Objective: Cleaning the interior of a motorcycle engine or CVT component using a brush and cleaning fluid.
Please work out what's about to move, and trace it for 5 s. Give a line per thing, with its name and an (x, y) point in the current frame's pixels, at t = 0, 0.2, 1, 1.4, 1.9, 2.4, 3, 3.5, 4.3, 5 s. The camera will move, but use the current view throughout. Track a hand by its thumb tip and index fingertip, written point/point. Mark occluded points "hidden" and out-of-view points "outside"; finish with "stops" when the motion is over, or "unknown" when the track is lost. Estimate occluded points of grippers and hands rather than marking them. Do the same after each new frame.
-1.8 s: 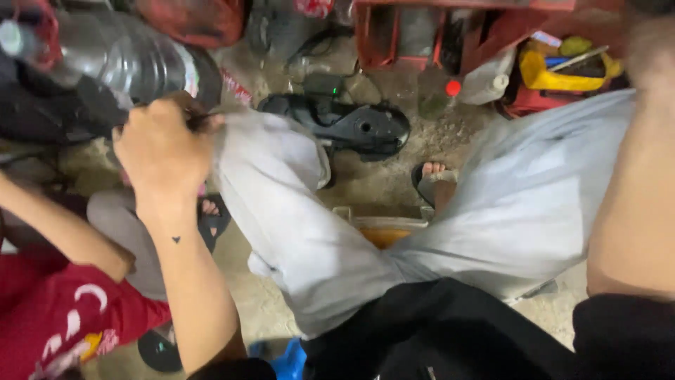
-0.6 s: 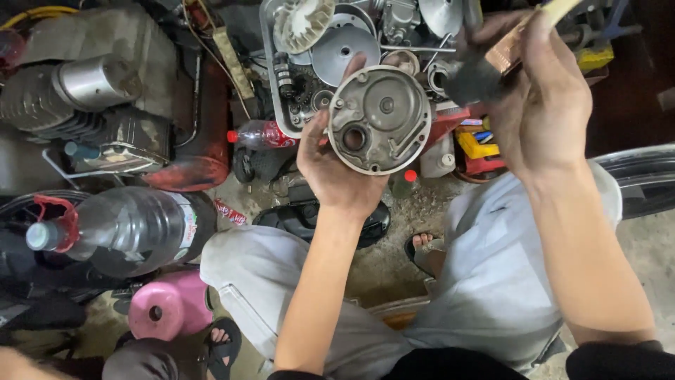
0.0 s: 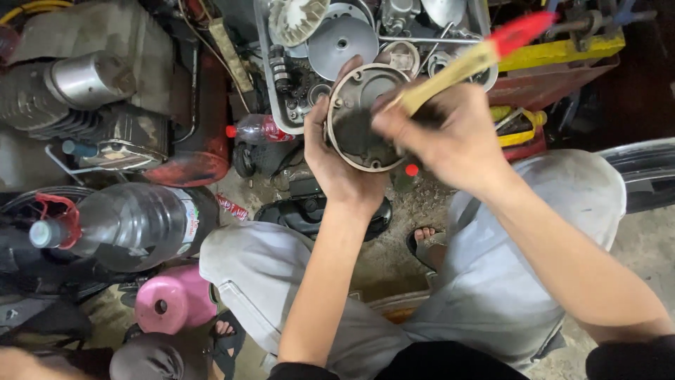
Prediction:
round metal engine cover: (371, 117) (379, 127) (361, 120) (363, 125) (370, 125) (379, 136) (380, 137) (346, 126) (379, 137) (365, 130)
paintbrush with red-tipped wooden handle: (454, 74) (474, 70) (437, 86) (432, 95) (455, 84) (464, 80) (483, 120) (453, 110) (479, 103) (474, 70)
left hand: (323, 103)/(359, 56) (329, 108)/(367, 70) (317, 102)/(352, 64) (319, 107)/(355, 69) (325, 104)/(367, 70) (342, 106)/(382, 81) (338, 105)/(380, 78) (306, 102)/(334, 69) (322, 101)/(381, 81) (297, 88)/(371, 71)
right hand: (383, 122)/(383, 111) (399, 103)/(399, 87) (401, 142)/(390, 130) (394, 154)/(384, 139) (394, 136)/(383, 123) (404, 126)/(393, 111) (410, 115)/(400, 110) (395, 149)/(385, 136) (395, 125)/(393, 110) (413, 119)/(399, 103)

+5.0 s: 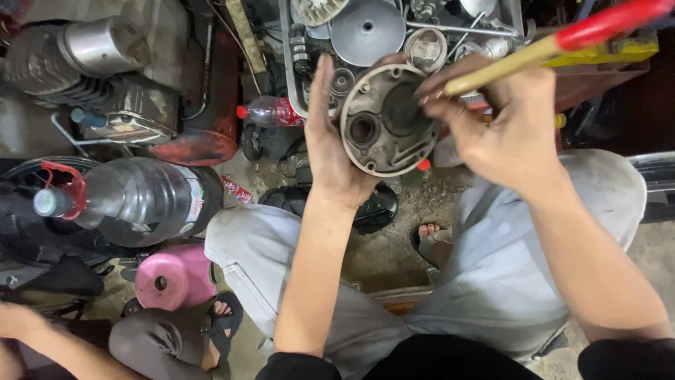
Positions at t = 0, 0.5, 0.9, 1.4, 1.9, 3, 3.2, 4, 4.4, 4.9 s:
round metal engine cover: (389, 119) (360, 104) (366, 105) (362, 109) (372, 113) (402, 138) (404, 150) (392, 127) (383, 120) (392, 124)
paintbrush with red-tipped wooden handle: (512, 63) (483, 64) (519, 47) (495, 79) (491, 97) (502, 115) (503, 118) (526, 80) (513, 150) (524, 102)
left hand: (321, 70)/(401, 56) (318, 88)/(337, 43) (341, 101)/(336, 48) (312, 90)/(335, 60) (332, 99)/(354, 63) (338, 100)/(402, 89) (339, 106)/(391, 88) (333, 110)/(409, 80) (327, 119)/(401, 71) (361, 138)/(402, 76)
right hand: (439, 112)/(427, 93) (424, 118)/(419, 103) (490, 60)/(475, 68) (416, 145)/(423, 106) (415, 155)/(406, 141) (401, 151)/(404, 137) (402, 132)/(413, 111) (426, 109)/(451, 77) (412, 157)/(409, 145) (438, 106)/(450, 84)

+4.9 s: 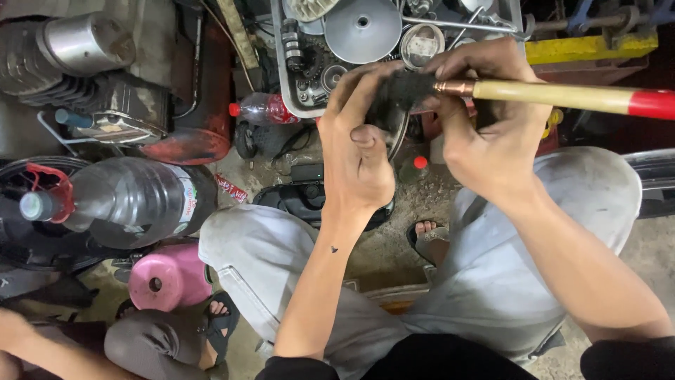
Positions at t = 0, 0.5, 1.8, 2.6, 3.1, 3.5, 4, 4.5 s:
round metal engine cover: (391, 118) (371, 110) (350, 107) (366, 162) (305, 180) (210, 148) (296, 129) (339, 131)
paintbrush with red-tipped wooden handle: (533, 93) (514, 171) (539, 81) (422, 97) (333, 132) (225, 86) (349, 88) (399, 102)
left hand: (358, 134)/(402, 65) (297, 130)/(395, 61) (245, 81)/(344, 40) (305, 131)/(319, 134) (252, 158)/(344, 104) (153, 150)/(203, 60) (236, 118)/(284, 84) (284, 116)/(321, 89)
right hand: (440, 98)/(453, 73) (402, 145)/(406, 134) (455, 94)/(470, 62) (462, 117)/(448, 99) (390, 196)/(383, 168) (532, 217)/(540, 184) (613, 225)/(621, 226) (617, 117)/(601, 104)

